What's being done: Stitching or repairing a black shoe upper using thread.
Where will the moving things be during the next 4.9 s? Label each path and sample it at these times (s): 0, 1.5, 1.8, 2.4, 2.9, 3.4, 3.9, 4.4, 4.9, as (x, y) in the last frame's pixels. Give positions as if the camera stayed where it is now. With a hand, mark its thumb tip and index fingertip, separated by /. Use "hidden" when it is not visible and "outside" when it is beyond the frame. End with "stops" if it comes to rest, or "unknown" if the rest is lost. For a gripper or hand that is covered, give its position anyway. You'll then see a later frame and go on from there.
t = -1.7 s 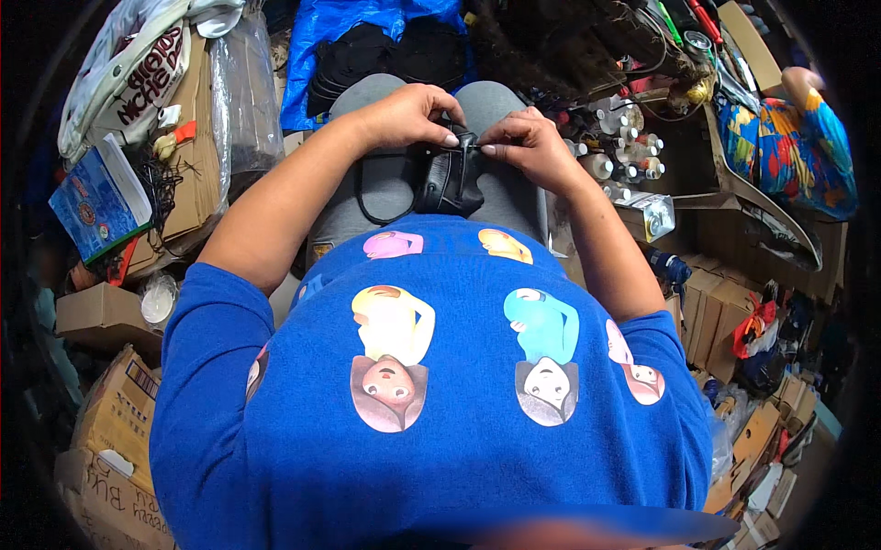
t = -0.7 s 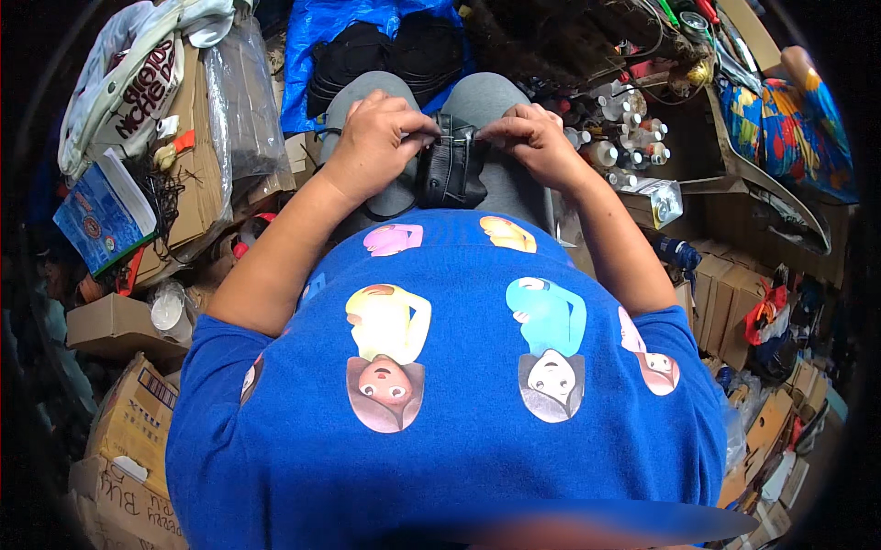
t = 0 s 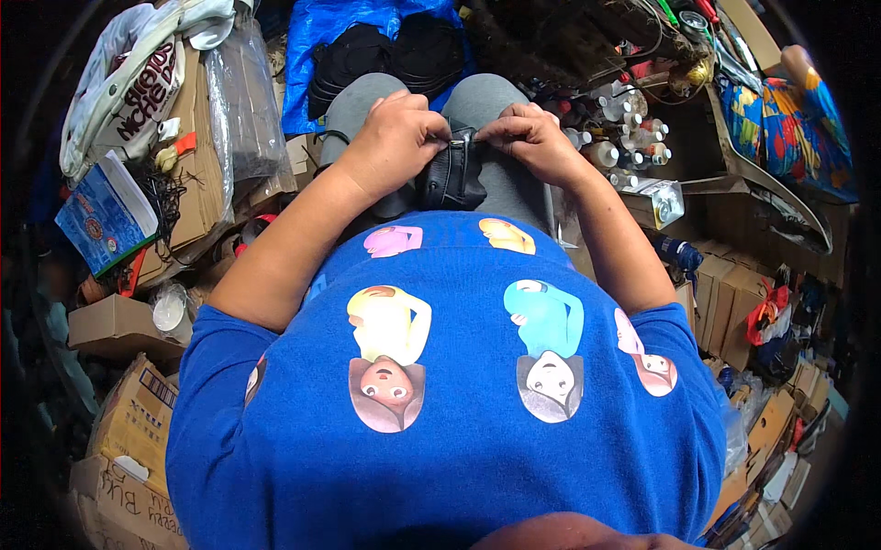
sewing needle with black thread: (471, 139) (480, 133) (501, 110) (539, 68) (477, 129) (487, 135) (498, 141) (494, 140) (483, 141)
left hand: (439, 144)/(444, 137) (432, 140)/(434, 132) (393, 144)/(404, 142) (364, 53)/(371, 72) (441, 151)/(460, 128) (462, 146)/(466, 127) stops
right hand: (495, 146)/(482, 137) (496, 144)/(497, 135) (506, 145)/(502, 141) (559, 74)/(544, 85) (483, 156)/(482, 143) (525, 146)/(516, 127) (519, 152)/(506, 138) (515, 151)/(502, 134) (496, 150)/(495, 140)

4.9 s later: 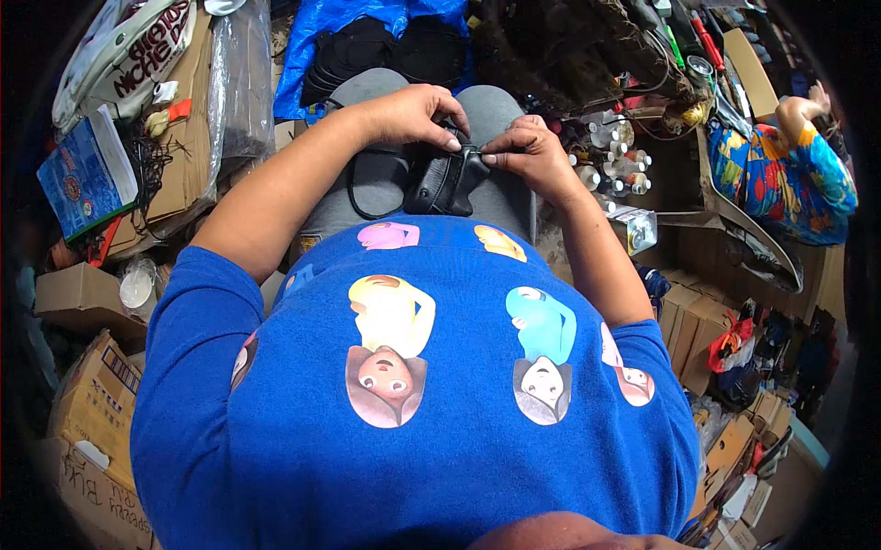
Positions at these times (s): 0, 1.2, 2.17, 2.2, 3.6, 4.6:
left hand: (453, 153)/(463, 137) (450, 155)/(462, 141) (458, 157)/(470, 144) (458, 157)/(470, 144) (430, 152)/(446, 142) (426, 159)/(447, 150)
right hand: (489, 162)/(489, 152) (493, 161)/(487, 149) (508, 173)/(494, 158) (508, 174)/(493, 158) (503, 161)/(485, 153) (494, 172)/(484, 158)

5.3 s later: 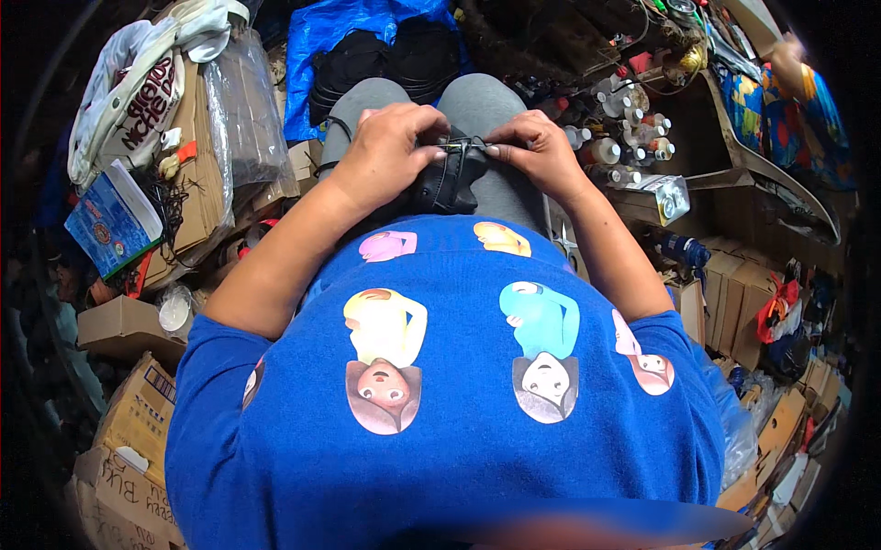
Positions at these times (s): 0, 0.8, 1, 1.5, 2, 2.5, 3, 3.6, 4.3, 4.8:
sewing needle with black thread: (446, 143) (450, 147) (453, 145) (454, 134) (436, 140) (428, 120) (416, 94) (348, 102) (471, 46) (441, 132)
sewing needle with black thread: (479, 144) (473, 146) (472, 146) (470, 137) (474, 143) (508, 118) (546, 93) (555, 110) hidden hidden
left hand: (434, 147)/(436, 131) (438, 151)/(428, 146) (442, 148)/(429, 143) (440, 141)/(440, 127) (419, 144)/(419, 136) (404, 155)/(412, 152) (417, 80)/(421, 84) (340, 83)/(354, 77) (451, 59)/(455, 49) (423, 133)/(435, 122)
right hand: (492, 155)/(487, 141) (481, 156)/(489, 152) (477, 155)/(485, 151) (472, 145)/(482, 141) (486, 153)/(489, 143) (504, 156)/(497, 153) (579, 76)/(559, 83) (560, 102)/(549, 106) (462, 136)/(465, 117) (480, 180)/(481, 168)

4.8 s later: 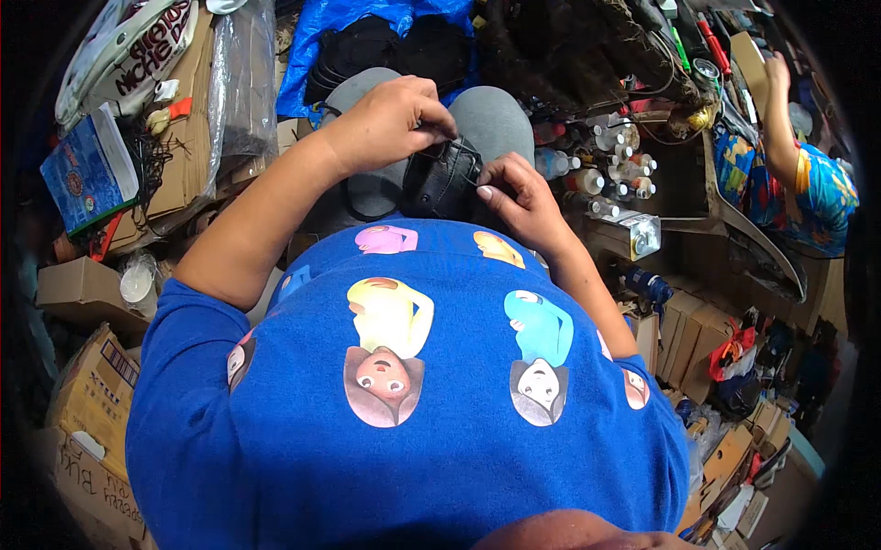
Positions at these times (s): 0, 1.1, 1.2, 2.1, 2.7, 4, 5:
black leather shoe upper: (443, 179) (444, 132) (444, 132) (450, 161) (454, 184) (448, 188) (445, 193)
left hand: (435, 138)/(450, 129) (485, 201)/(486, 197) (483, 196)/(480, 190) (491, 201)/(505, 198) (449, 136)/(454, 125) (428, 141)/(441, 144) (439, 164)/(449, 158)
right hand: (480, 195)/(483, 184) (552, 164)/(548, 154) (538, 174)/(533, 166) (463, 192)/(469, 162) (484, 212)/(485, 179) (476, 213)/(479, 177) (474, 212)/(479, 175)

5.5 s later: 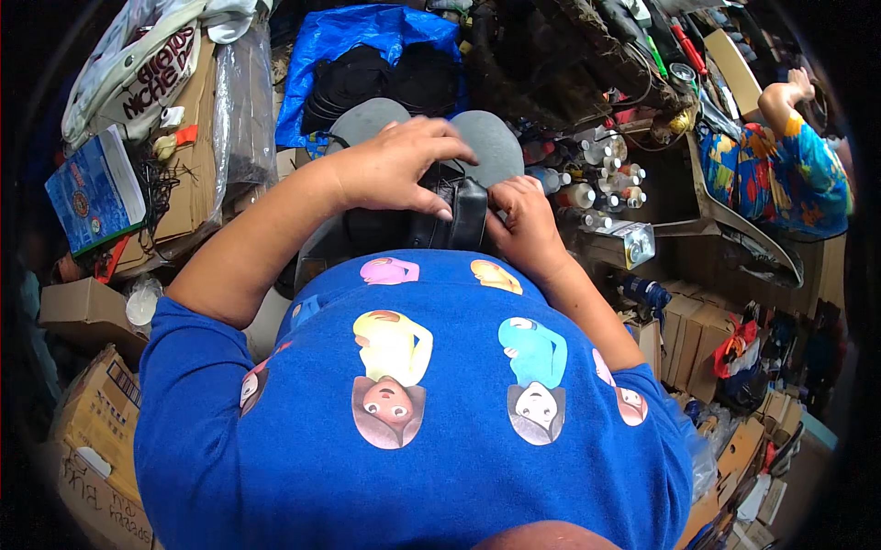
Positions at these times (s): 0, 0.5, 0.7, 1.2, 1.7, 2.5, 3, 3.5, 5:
sewing needle with black thread: hidden hidden hidden (417, 181) (367, 87) (444, 179) hidden hidden (565, 161)
sewing needle with black thread: hidden hidden hidden (552, 175) (536, 180) (511, 189) stops
left hand: (445, 200)/(469, 158) (449, 219)/(466, 146) (444, 216)/(457, 135) (391, 188)/(387, 191) (371, 88)/(384, 113) (426, 178)/(441, 171) (429, 182)/(441, 176) (428, 171)/(445, 174) (451, 234)/(474, 181)
right hand: (485, 215)/(492, 209) (498, 237)/(504, 231) (541, 274)/(547, 270) (582, 156)/(563, 161) (558, 162)/(548, 173) (486, 230)/(489, 219) (487, 228)/(489, 218) (487, 223)/(489, 200) (565, 159)/(554, 165)

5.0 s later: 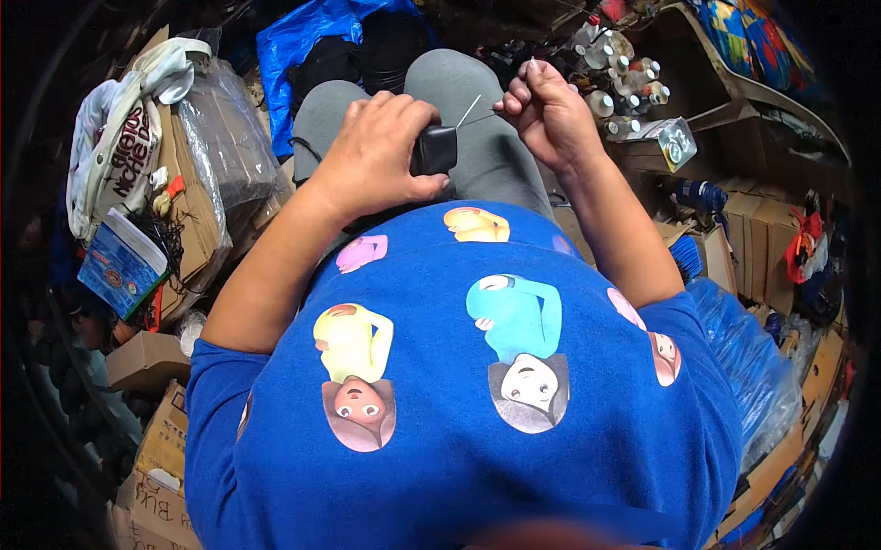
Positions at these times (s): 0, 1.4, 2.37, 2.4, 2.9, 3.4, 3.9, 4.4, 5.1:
black leather shoe upper: (432, 150) hidden (446, 157) (446, 157) (417, 144) (398, 134) (402, 143) (409, 148) (409, 148)
blue-handled scissors: hidden (556, 213) (583, 212) (587, 209) (607, 156) (531, 137) (519, 116) (571, 98) hidden
sewing needle with black thread: (533, 62) (491, 99) (506, 94) (507, 93) (504, 59) hidden hidden hidden hidden
left hand: (435, 181)/(437, 118) (497, 106)/(485, 105) (510, 110)/(488, 108) (512, 110)/(488, 109) (474, 77)/(467, 65) (444, 51)/(434, 42) (460, 61)/(458, 48) (260, 37)/(260, 17) (146, 241)/(148, 238)
right hand: (532, 61)/(523, 71) (557, 228)/(571, 231) (573, 216)/(568, 217) (579, 213)/(573, 214) (601, 168)/(602, 154) (550, 192)/(546, 139) (536, 162)/(524, 110) (583, 137)/(578, 113) (573, 219)/(580, 224)

